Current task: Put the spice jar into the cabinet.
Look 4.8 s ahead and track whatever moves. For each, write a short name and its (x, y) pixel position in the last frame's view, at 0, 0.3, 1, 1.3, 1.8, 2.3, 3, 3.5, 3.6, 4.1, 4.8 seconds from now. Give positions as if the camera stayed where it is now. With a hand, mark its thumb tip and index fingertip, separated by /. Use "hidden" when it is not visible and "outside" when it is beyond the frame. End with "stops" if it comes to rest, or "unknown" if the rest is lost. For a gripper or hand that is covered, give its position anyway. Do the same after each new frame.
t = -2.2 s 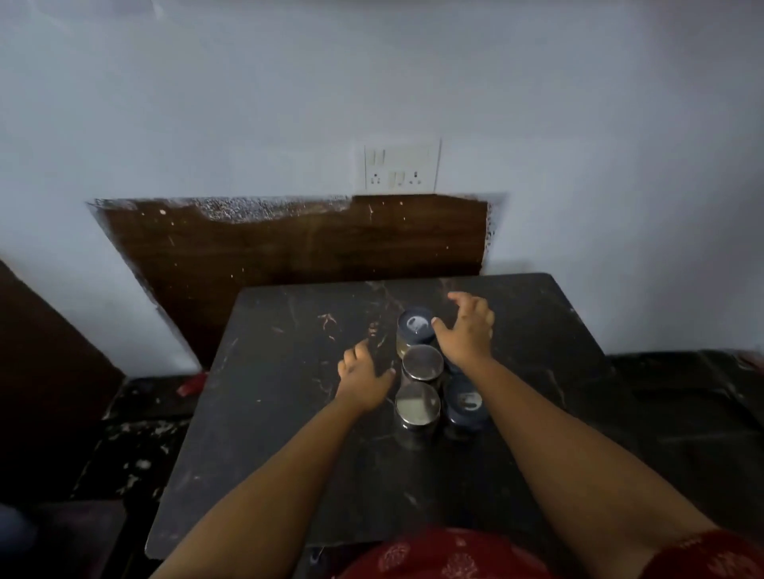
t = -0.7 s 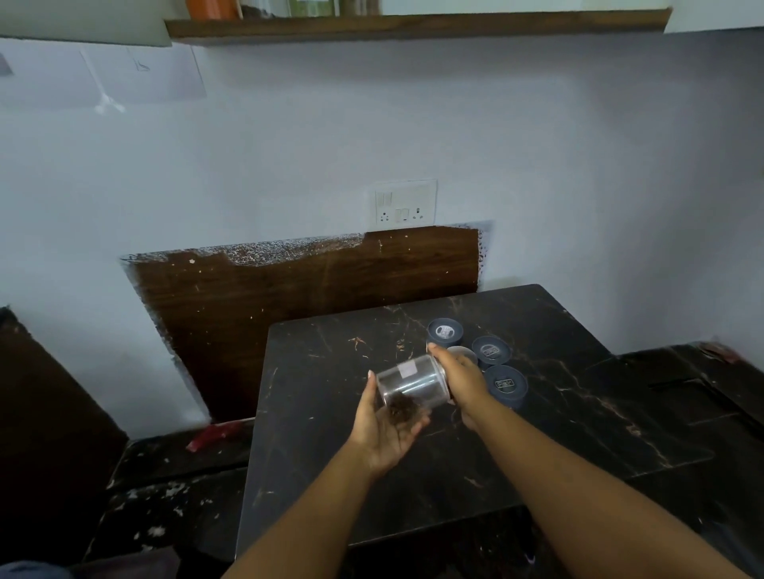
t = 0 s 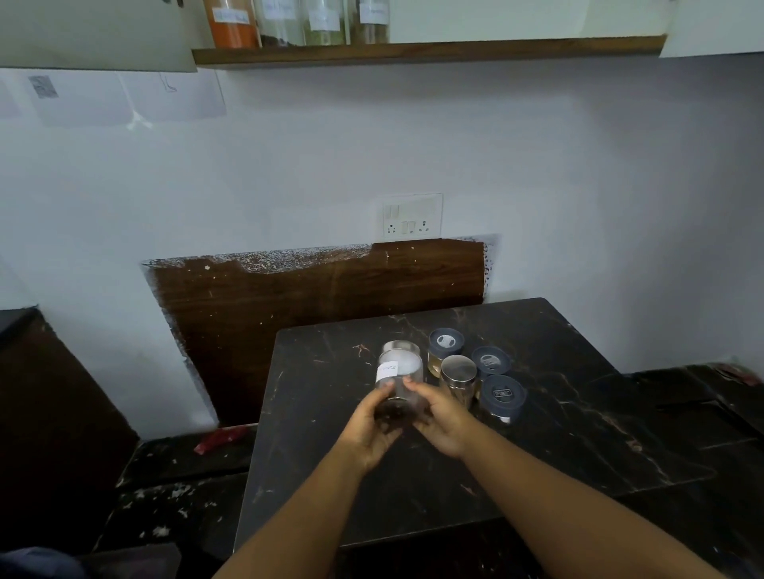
steel-lidded jar of cloves: (399, 382) (394, 368) (400, 360) (401, 358) (397, 250) outside (428, 4) (419, 8) (418, 10) (412, 8) (412, 7)
left hand: (394, 385)/(405, 388) (376, 375)/(380, 372) (384, 365)/(386, 358) (386, 365)/(389, 358) (381, 257)/(396, 257) outside (363, 28)/(347, 57) (357, 31)/(347, 56) (358, 30)/(349, 56) (358, 31)/(348, 56) (365, 49)/(351, 43)
right hand: (402, 383)/(396, 384) (396, 385)/(392, 370) (402, 381)/(400, 366) (404, 381)/(399, 364) (377, 267)/(407, 254) (393, 9)/outside (408, 36)/(448, 10) (401, 36)/(439, 11) (401, 37)/(438, 12) (395, 37)/(430, 12) (435, 52)/(440, 42)

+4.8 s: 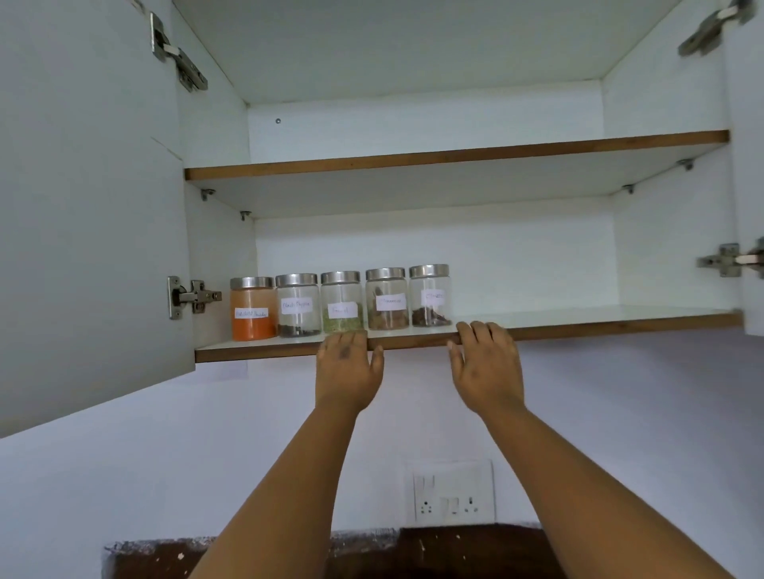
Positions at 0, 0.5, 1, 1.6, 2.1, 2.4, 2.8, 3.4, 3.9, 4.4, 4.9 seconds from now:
steel-lidded jar of cinnamon: outside outside outside outside outside outside outside outside outside (462, 356) (488, 292)
left hand: (376, 343)/(363, 333) outside/(368, 535) outside outside outside outside outside outside outside (433, 368)/(440, 358) (432, 321)/(428, 330)
right hand: (456, 342)/(462, 328) outside/(510, 556) outside outside outside outside outside outside outside (442, 400)/(492, 339) (475, 323)/(499, 304)

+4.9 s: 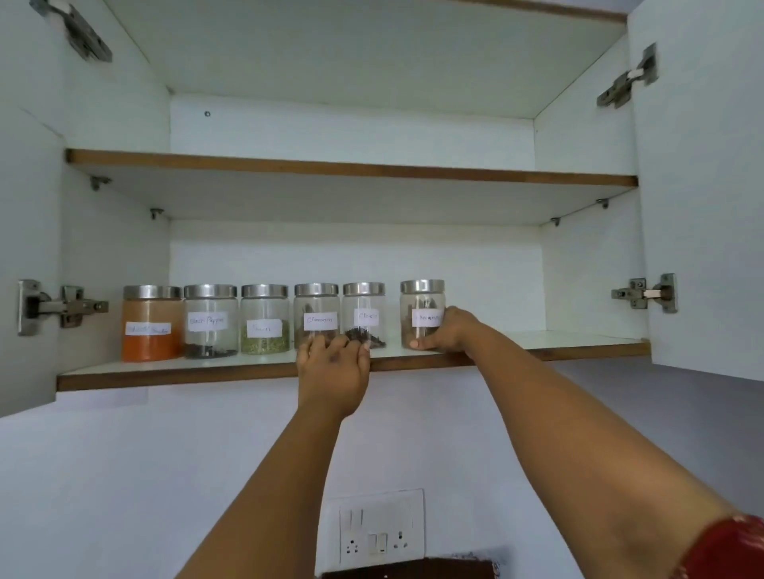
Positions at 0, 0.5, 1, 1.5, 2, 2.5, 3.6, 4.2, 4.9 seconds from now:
left hand: (361, 344)/(358, 353) (363, 345)/(358, 351) (366, 345)/(359, 342) outside outside outside outside outside outside
right hand: (408, 347)/(433, 326) (394, 345)/(422, 329) (409, 333)/(432, 339) outside outside outside outside outside outside

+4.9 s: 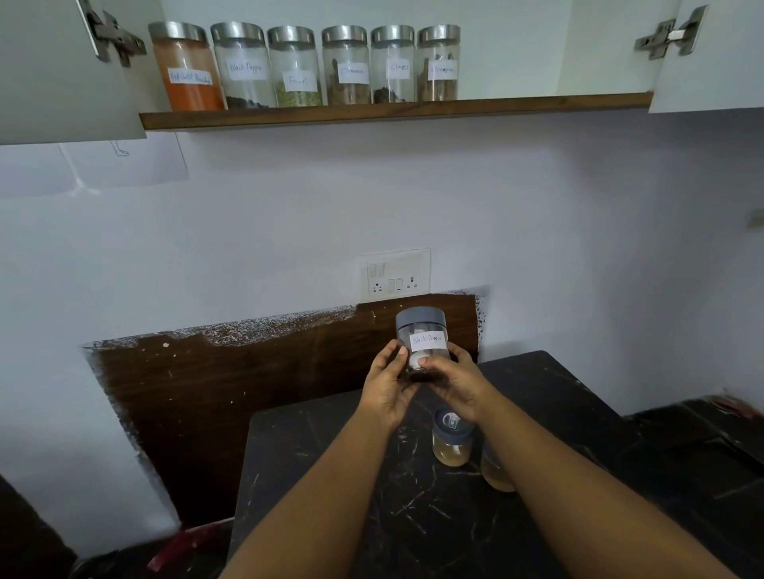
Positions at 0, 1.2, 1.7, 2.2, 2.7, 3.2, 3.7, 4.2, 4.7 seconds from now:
grey-lidded jar of black pepper: (424, 343) (509, 31) (479, 73) stops
grey-lidded jar of tan powder: (498, 468) (498, 468) (498, 468) (498, 468) (498, 468) (498, 468) (501, 456) (502, 447) (478, 398)
left hand: (409, 353)/(402, 343) (434, 26)/(407, 9) (403, 71)/(373, 59) (396, 75)/(375, 68) (419, 79)/(404, 91) (481, 324)/(443, 289) (485, 436)/(444, 402) (478, 439)/(439, 413) (441, 398)/(448, 414)
right hand: (417, 366)/(437, 343) (493, 55)/(516, 34) (462, 93)/(500, 81) (462, 96)/(505, 71) (494, 114)/(512, 86) (482, 307)/(498, 285) (483, 432)/(518, 400) (487, 435)/(518, 407) (496, 366)/(492, 375)

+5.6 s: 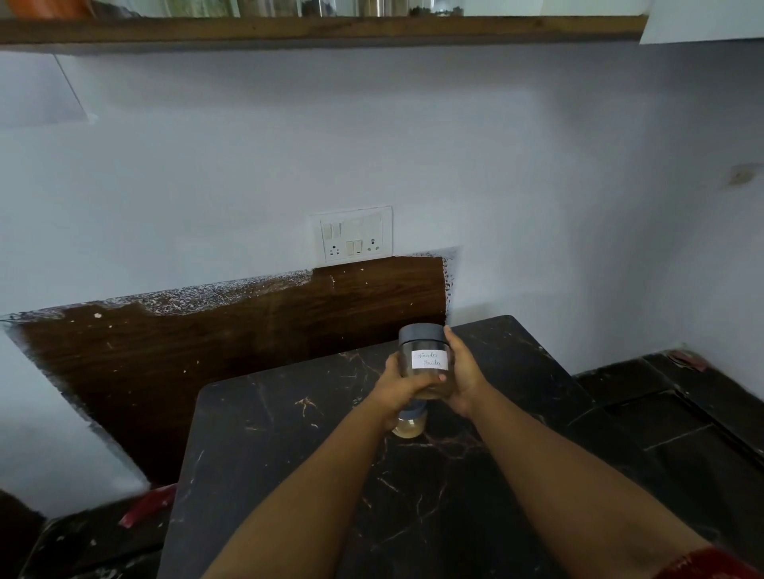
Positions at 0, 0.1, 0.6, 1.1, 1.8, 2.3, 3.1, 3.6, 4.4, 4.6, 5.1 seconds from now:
grey-lidded jar of tan powder: (425, 361) (420, 354) (423, 313) (491, 79) outside outside outside stops
grey-lidded jar of garam masala: (409, 420) (409, 420) (409, 420) (409, 420) (409, 420) (409, 420) (409, 420) (406, 405) (377, 389) (373, 385) (382, 368)
left hand: (444, 379)/(407, 353) (442, 370)/(402, 346) (431, 342)/(401, 316) (488, 129)/(444, 57) (429, 13)/(406, 17) (428, 12)/(404, 19) (413, 285)/(405, 251) (362, 435)/(340, 411) (369, 392)/(369, 389) (376, 402)/(370, 380) (360, 368)/(374, 370)
right hand: (442, 329)/(416, 348) (427, 329)/(410, 347) (400, 334)/(418, 324) (456, 106)/(497, 88) (479, 2)/outside (469, 11)/outside (430, 256)/(456, 229) (389, 415)/(409, 376) (399, 356)/(382, 378) (400, 354)/(379, 373) (369, 381)/(397, 366)

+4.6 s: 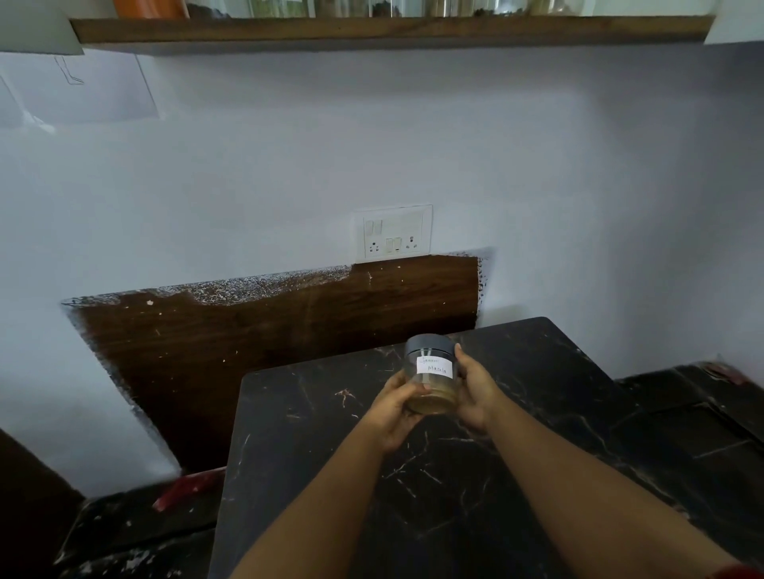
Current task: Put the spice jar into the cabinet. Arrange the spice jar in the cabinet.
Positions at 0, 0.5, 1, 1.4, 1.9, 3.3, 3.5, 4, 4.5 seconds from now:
grey-lidded jar of garam masala: (431, 374) (439, 357) (541, 184) outside outside outside outside hidden hidden
steel-lidded jar of red chilli powder: (149, 8) (149, 8) (149, 8) (149, 8) (149, 8) (149, 8) (149, 8) (149, 8) outside
steel-lidded jar of black pepper: (217, 8) (217, 8) (217, 8) (217, 8) (217, 8) (217, 8) (217, 8) (217, 8) outside
left hand: (433, 391)/(421, 371) (414, 358)/(427, 361) (523, 192)/(535, 195) outside (576, 5)/(551, 22) (477, 30)/outside outside outside outside
right hand: (452, 346)/(428, 365) (425, 370)/(446, 359) (520, 209)/(549, 186) outside (606, 1)/outside outside outside outside outside

